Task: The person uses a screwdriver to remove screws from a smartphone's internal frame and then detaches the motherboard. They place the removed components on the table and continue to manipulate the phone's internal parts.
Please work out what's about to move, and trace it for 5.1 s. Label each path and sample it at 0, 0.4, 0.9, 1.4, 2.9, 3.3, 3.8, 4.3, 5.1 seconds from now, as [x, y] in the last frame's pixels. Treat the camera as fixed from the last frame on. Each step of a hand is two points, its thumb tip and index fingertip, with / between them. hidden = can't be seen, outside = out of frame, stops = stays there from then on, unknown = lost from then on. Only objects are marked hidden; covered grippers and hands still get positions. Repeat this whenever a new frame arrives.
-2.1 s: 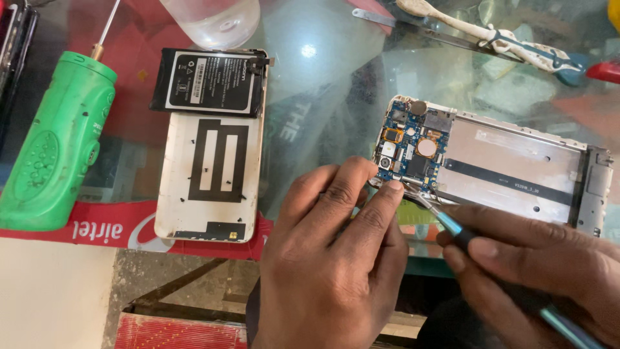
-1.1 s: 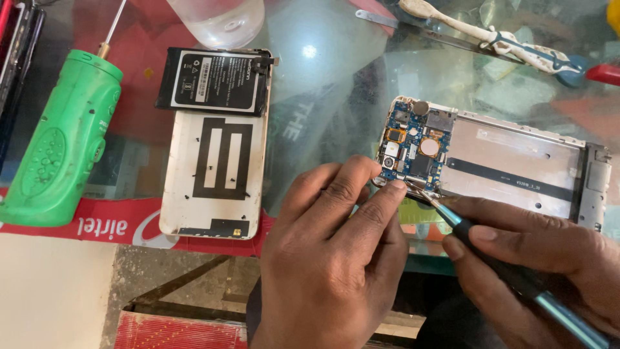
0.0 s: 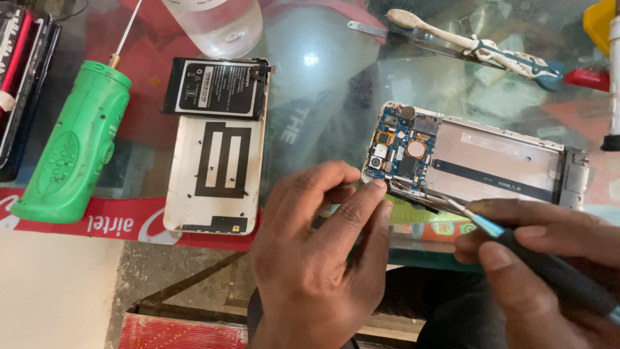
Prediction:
opened smartphone with blue motherboard: [475, 166] [479, 165] [478, 166] [475, 164] [472, 165] [468, 165] [466, 164] [467, 163] [455, 157]
black and teal screwdriver: [539, 262] [546, 255] [536, 254] [531, 255] [526, 257] [525, 256] [525, 255] [518, 250] [537, 194]
left hand: [379, 210]/[378, 181] [381, 209]/[399, 171] [401, 208]/[384, 210] [396, 199]/[386, 196] [376, 228]/[385, 195] [366, 233]/[388, 187] [384, 226]/[393, 187] [398, 222]/[397, 185] [394, 235]/[388, 190]
right hand: [502, 243]/[539, 221] [498, 220]/[528, 200] [473, 218]/[501, 198] [467, 214]/[498, 195] [462, 212]/[490, 195] [461, 214]/[488, 196] [459, 211]/[489, 196] [449, 213]/[475, 208] [460, 181]/[480, 179]

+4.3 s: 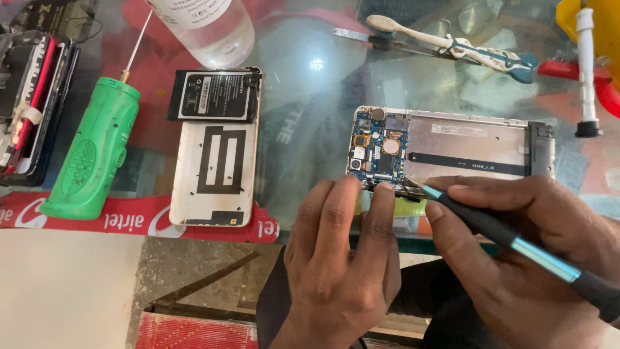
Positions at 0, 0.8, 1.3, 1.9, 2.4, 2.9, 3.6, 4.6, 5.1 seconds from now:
opened smartphone with blue motherboard: [450, 155] [439, 150] [440, 149] [442, 144] [446, 144] [438, 148] [435, 149] [437, 148] [441, 153]
black and teal screwdriver: [506, 238] [521, 183] [543, 206] [505, 215] [551, 185] [545, 194] [522, 200] [528, 179] [557, 146]
left hand: [389, 215]/[385, 178] [386, 228]/[378, 184] [392, 229]/[387, 185] [418, 230]/[403, 176] [414, 232]/[403, 182] [394, 230]/[376, 189] [375, 196]/[362, 186] [367, 192]/[359, 184] [370, 200]/[354, 178]
right hand: [439, 205]/[464, 199] [447, 173]/[467, 170] [480, 194]/[501, 171] [446, 202]/[464, 178] [520, 192]/[531, 162] [510, 204]/[522, 175] [478, 204]/[493, 181] [535, 156]/[515, 120] [463, 210]/[516, 147]

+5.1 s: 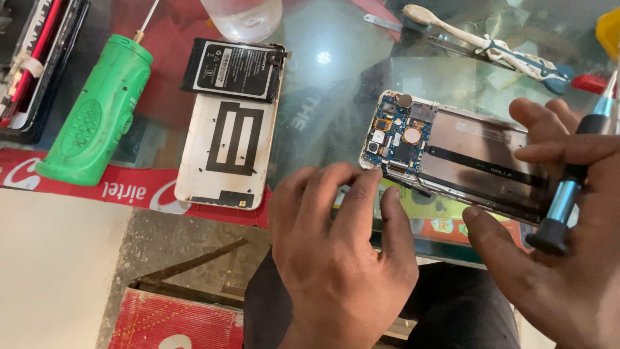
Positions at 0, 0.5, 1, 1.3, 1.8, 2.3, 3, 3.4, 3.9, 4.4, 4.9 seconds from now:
opened smartphone with blue motherboard: [461, 157] [461, 158] [456, 156] [455, 159] [461, 145] [456, 143] [462, 143] [465, 144] [451, 153] [441, 159] [441, 158]
black and teal screwdriver: [578, 163] [559, 161] [561, 162] [558, 169] [568, 164] [565, 161] [559, 159] [558, 177] [561, 158] [544, 156] [540, 158]
thin black flex cable: [407, 185] [403, 183] [393, 175] [386, 170] [375, 163] [368, 160] [167, 87] [181, 108] stops
left hand: [385, 197]/[372, 173] [361, 189]/[377, 160] [373, 184]/[381, 156] [372, 191]/[383, 158] [347, 182]/[356, 172] [347, 183]/[349, 181] [151, 102]/[141, 91] [153, 141]/[151, 119] [346, 199]/[351, 160] [339, 186]/[357, 144] [347, 178]/[356, 138]
right hand: [472, 217]/[537, 160] [467, 207]/[527, 151] [471, 204]/[528, 152] [465, 197]/[529, 154] [472, 186]/[530, 148] [471, 189]/[531, 152] [471, 185]/[525, 147] [475, 185]/[519, 143] [472, 197]/[528, 151] [465, 205]/[515, 152] [470, 204]/[511, 156]

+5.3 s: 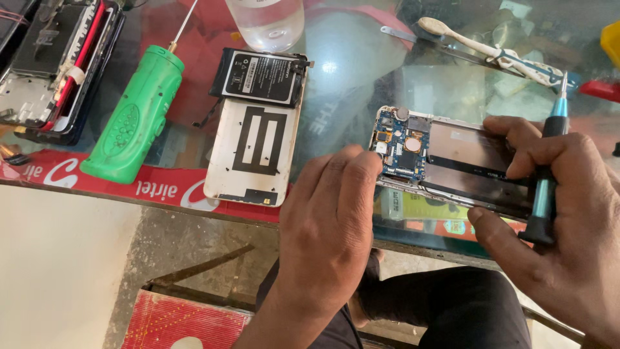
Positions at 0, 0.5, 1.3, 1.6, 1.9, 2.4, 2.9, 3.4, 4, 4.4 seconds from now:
opened smartphone with blue motherboard: [455, 162] [482, 176] [490, 174] [510, 180] [487, 197] [465, 183] [468, 175] [470, 182] [459, 182] [453, 184]
black and teal screwdriver: [548, 163] [590, 163] [613, 157] outside [610, 149] [608, 152] [606, 157] [598, 164] [592, 164] [584, 166]
left hand: [366, 179]/[372, 153] [378, 217]/[378, 209] [416, 240]/[412, 232] [412, 240]/[391, 241] [417, 265]/[373, 202] [401, 255]/[376, 192] [467, 250]/[413, 207] [486, 264]/[423, 222] [450, 249]/[460, 264] [449, 242]/[461, 259]
right hand: [481, 207]/[524, 164] [504, 223]/[541, 164] [522, 223]/[556, 163] [540, 232]/[552, 149] [542, 248]/[531, 152] [519, 198]/[554, 147] [543, 170]/[575, 156] [542, 166]/[568, 162] [528, 174]/[564, 163] [525, 178]/[557, 168]

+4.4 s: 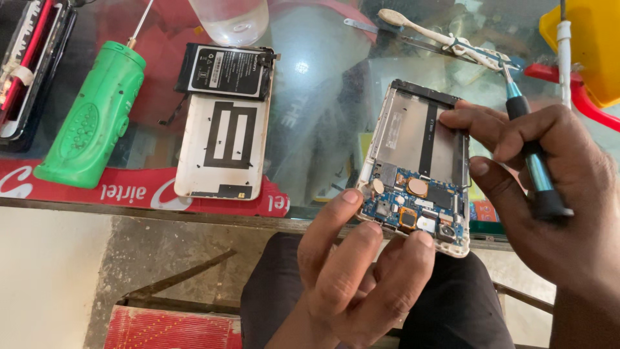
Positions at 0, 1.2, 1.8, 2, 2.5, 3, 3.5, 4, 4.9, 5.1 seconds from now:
opened smartphone with blue motherboard: [417, 168] [421, 169] [411, 160] [408, 147] [406, 143] [412, 137] [412, 136] [427, 139] stops
black and teal screwdriver: [529, 143] [532, 145] [530, 142] [520, 145] [544, 166] [485, 193] [489, 184] [505, 191] [495, 187] [497, 187]
left hand: [417, 224]/[427, 237] [433, 233]/[405, 239] [408, 235]/[376, 213] [376, 226]/[349, 201] [402, 230]/[348, 193] [399, 215]/[341, 167] [394, 209]/[339, 169] [403, 205]/[350, 157] [396, 206]/[359, 159] [388, 198]/[363, 170]
right hand: [481, 159]/[506, 146] [486, 155]/[509, 144] [472, 161]/[506, 143] [457, 165]/[491, 144] [549, 154]/[517, 143] [462, 191]/[480, 172] [466, 177]/[478, 157] [492, 196]/[507, 186] [470, 187]/[478, 169] [467, 187]/[478, 169]

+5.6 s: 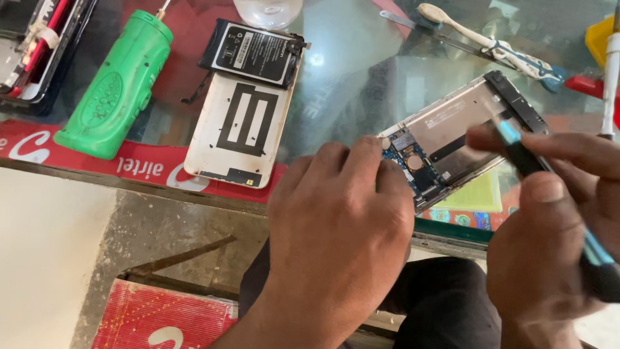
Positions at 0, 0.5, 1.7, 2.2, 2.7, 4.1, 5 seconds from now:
opened smartphone with blue motherboard: [455, 143] [456, 143] [446, 142] [444, 142] [440, 141] [434, 139] [435, 137]
black and teal screwdriver: [552, 194] [444, 185] [432, 185] [521, 179] [495, 181] [509, 154] [514, 146]
left hand: [386, 194]/[379, 195] [363, 192]/[362, 169] [369, 197]/[362, 157] [403, 209]/[358, 138] [405, 210]/[367, 138] [408, 206]/[362, 134] [355, 175]/[356, 146]
right hand: [524, 178]/[522, 146] [407, 214]/[425, 156] [393, 210]/[424, 146] [483, 170]/[474, 140] [439, 173]/[451, 155] [477, 155]/[467, 154] [473, 139]/[466, 127]

